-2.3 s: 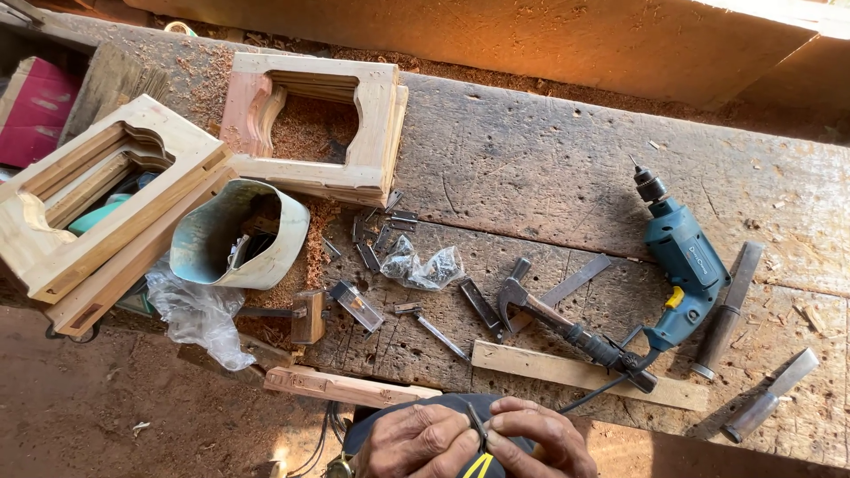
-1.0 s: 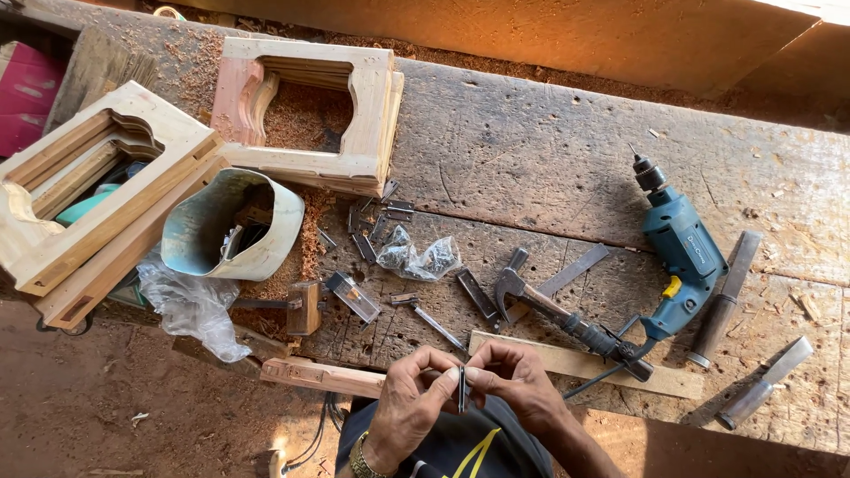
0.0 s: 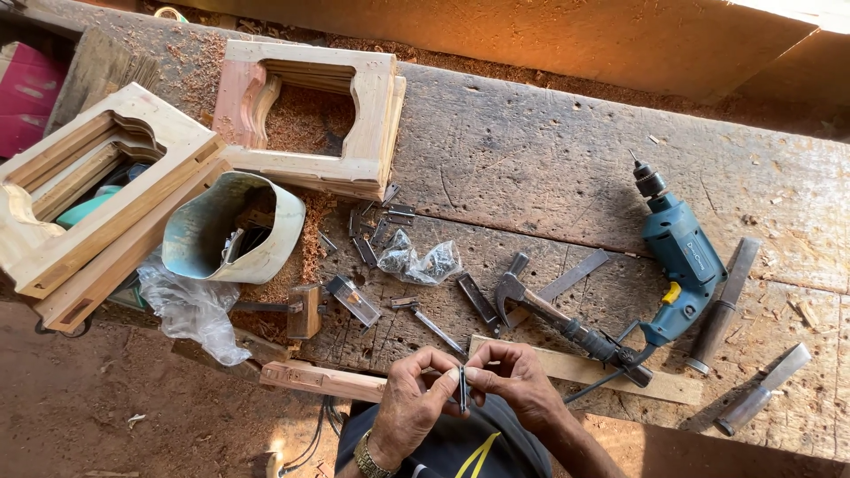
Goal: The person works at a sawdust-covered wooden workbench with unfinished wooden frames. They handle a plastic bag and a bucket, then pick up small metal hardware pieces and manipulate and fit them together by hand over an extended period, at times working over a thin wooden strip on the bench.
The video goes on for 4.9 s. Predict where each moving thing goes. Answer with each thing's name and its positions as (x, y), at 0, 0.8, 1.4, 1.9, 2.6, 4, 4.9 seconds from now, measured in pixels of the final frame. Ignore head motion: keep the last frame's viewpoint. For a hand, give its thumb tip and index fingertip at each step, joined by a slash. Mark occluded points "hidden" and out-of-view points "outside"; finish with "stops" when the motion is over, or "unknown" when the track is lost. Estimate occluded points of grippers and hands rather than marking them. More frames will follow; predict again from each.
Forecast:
small dark metal hinge: (464, 389) (458, 388) (455, 386) (457, 388) (455, 378) (446, 376) (439, 362)
left hand: (462, 377)/(457, 378) (456, 376)/(455, 377) (454, 371)/(454, 375) (456, 375)/(452, 379) (448, 365)/(443, 372) (441, 366)/(445, 361) (435, 358)/(439, 344)
right hand: (468, 375)/(470, 377) (464, 377)/(467, 378) (462, 373)/(466, 377) (462, 374)/(466, 379) (459, 366)/(465, 370) (456, 370)/(456, 369) (449, 359)/(450, 359)

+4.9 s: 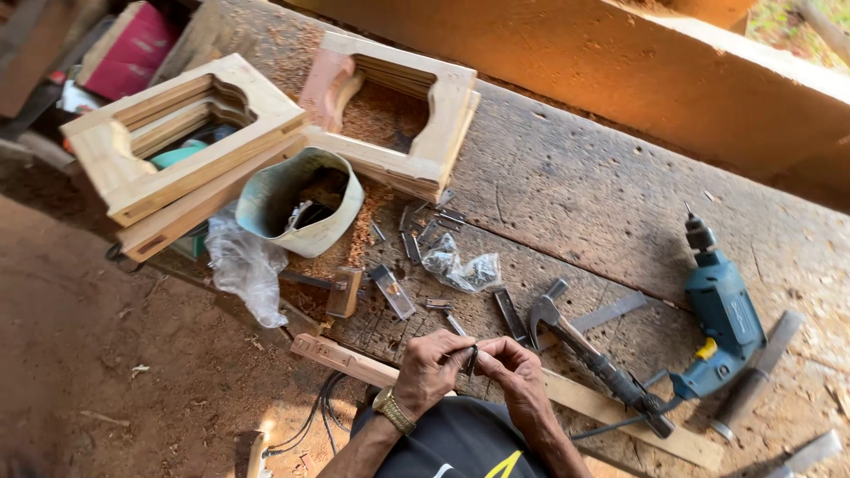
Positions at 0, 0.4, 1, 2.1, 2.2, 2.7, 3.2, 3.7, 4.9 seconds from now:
small dark metal hinge: (471, 360) (469, 357) (475, 345) (473, 333) (477, 329) (489, 320) (496, 318) (490, 322) (492, 328)
left hand: (470, 354)/(477, 341) (466, 347)/(469, 340) (472, 331)/(478, 323) (466, 323)/(462, 323) (468, 319)/(463, 323) (476, 323)/(476, 320) (484, 322)/(487, 316) (477, 326)/(477, 327) (456, 296)/(465, 281)
right hand: (481, 359)/(481, 360) (478, 352)/(474, 353) (483, 335)/(478, 332) (465, 344)/(463, 320) (467, 342)/(467, 318) (486, 328)/(483, 312) (492, 326)/(492, 311) (483, 333)/(488, 313) (500, 355)/(505, 339)

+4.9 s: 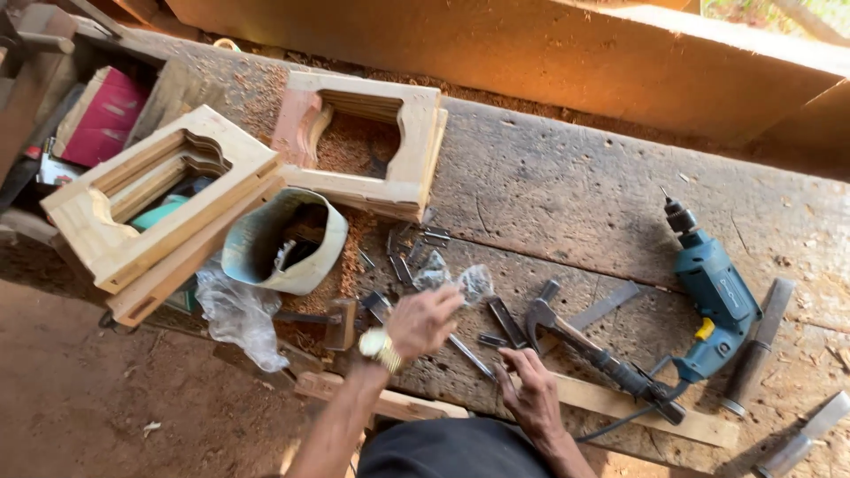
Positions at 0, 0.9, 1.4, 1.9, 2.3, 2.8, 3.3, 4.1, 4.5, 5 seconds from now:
pale green plastic bucket: (284, 242) (309, 253) (314, 260) (305, 259) (296, 256) (275, 266) stops
left hand: (447, 317)/(454, 301) (282, 301)/(280, 290) (295, 306)/(290, 299) (291, 309)/(294, 307) (289, 307)/(288, 304) (291, 356)/(272, 332) (271, 327)/(225, 294) (360, 404)/(355, 412) (367, 389)/(362, 394) (375, 389)/(365, 396)
right hand: (499, 369)/(501, 352) (343, 340)/(345, 310) (335, 296)/(336, 293) (318, 284)/(302, 262) (366, 282)/(370, 282) (355, 300)/(353, 278) (443, 371)/(449, 360) (482, 301)/(480, 293) (459, 292)/(456, 276) (464, 283)/(466, 278)

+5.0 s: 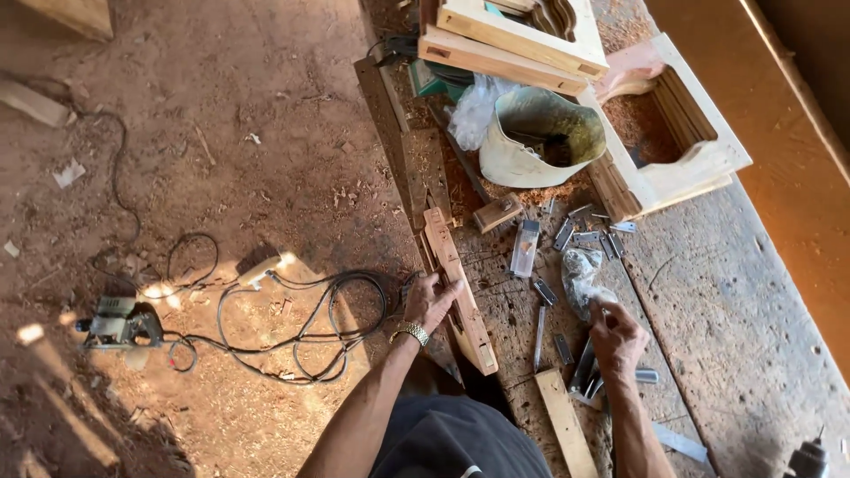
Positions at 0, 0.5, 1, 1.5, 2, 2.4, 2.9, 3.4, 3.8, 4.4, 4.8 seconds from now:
small metal hinge: (543, 291) (543, 291) (543, 291) (543, 291) (543, 291) (543, 291) (543, 291) (543, 287) (526, 324) (486, 328) (491, 332)
left hand: (463, 282)/(438, 281) (463, 277)/(435, 275) (463, 273)/(431, 272) (456, 281)/(437, 270) (457, 279)/(442, 271) (454, 273)/(437, 262) (453, 275)/(436, 260) (449, 276)/(432, 264) (463, 282)/(438, 281) (474, 336)/(470, 316) (480, 336)/(480, 331)
right hand: (596, 304)/(600, 305) (597, 302)/(606, 304) (595, 302)/(602, 305) (609, 298)/(611, 297) (609, 299)/(611, 299) (595, 303)/(608, 298) (602, 307)/(609, 302) (548, 297)/(547, 294) (531, 336)/(528, 332) (480, 343)/(492, 315) (489, 344)/(497, 318)

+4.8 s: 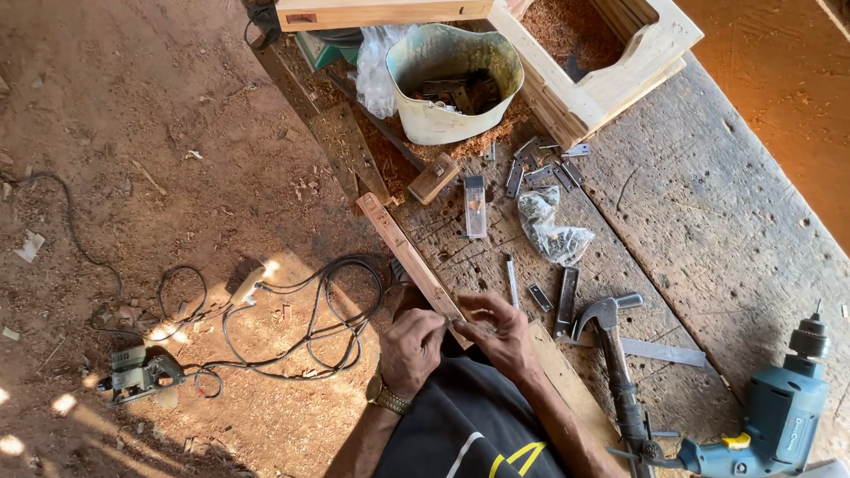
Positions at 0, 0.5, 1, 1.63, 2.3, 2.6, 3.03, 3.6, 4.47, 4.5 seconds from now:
small metal hinge: (450, 323) (449, 315) (446, 302) (450, 297) (450, 296) (449, 300) (448, 299) (452, 299) (445, 298) (445, 297)
left hand: (446, 325)/(443, 320) (453, 327)/(453, 324) (444, 320)/(447, 312) (447, 317)/(449, 303) (447, 317)/(448, 301) (449, 319)/(444, 303) (448, 317)/(443, 302) (445, 317)/(434, 299) (439, 324)/(445, 307) (442, 322)/(447, 305)
right hand: (458, 329)/(460, 299) (450, 322)/(451, 314) (450, 313)/(454, 305) (460, 303)/(461, 300) (459, 304)/(462, 299) (451, 309)/(457, 302) (457, 305)/(456, 294) (464, 305)/(465, 300) (454, 306)/(454, 298) (453, 306)/(454, 298)

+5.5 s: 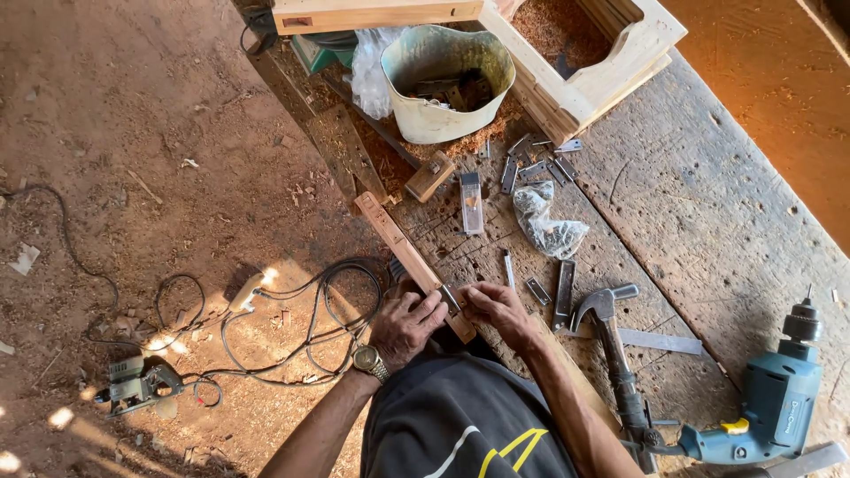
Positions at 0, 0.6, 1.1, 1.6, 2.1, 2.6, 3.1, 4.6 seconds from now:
right hand: (468, 291)/(460, 293) (454, 312)/(456, 305) stops

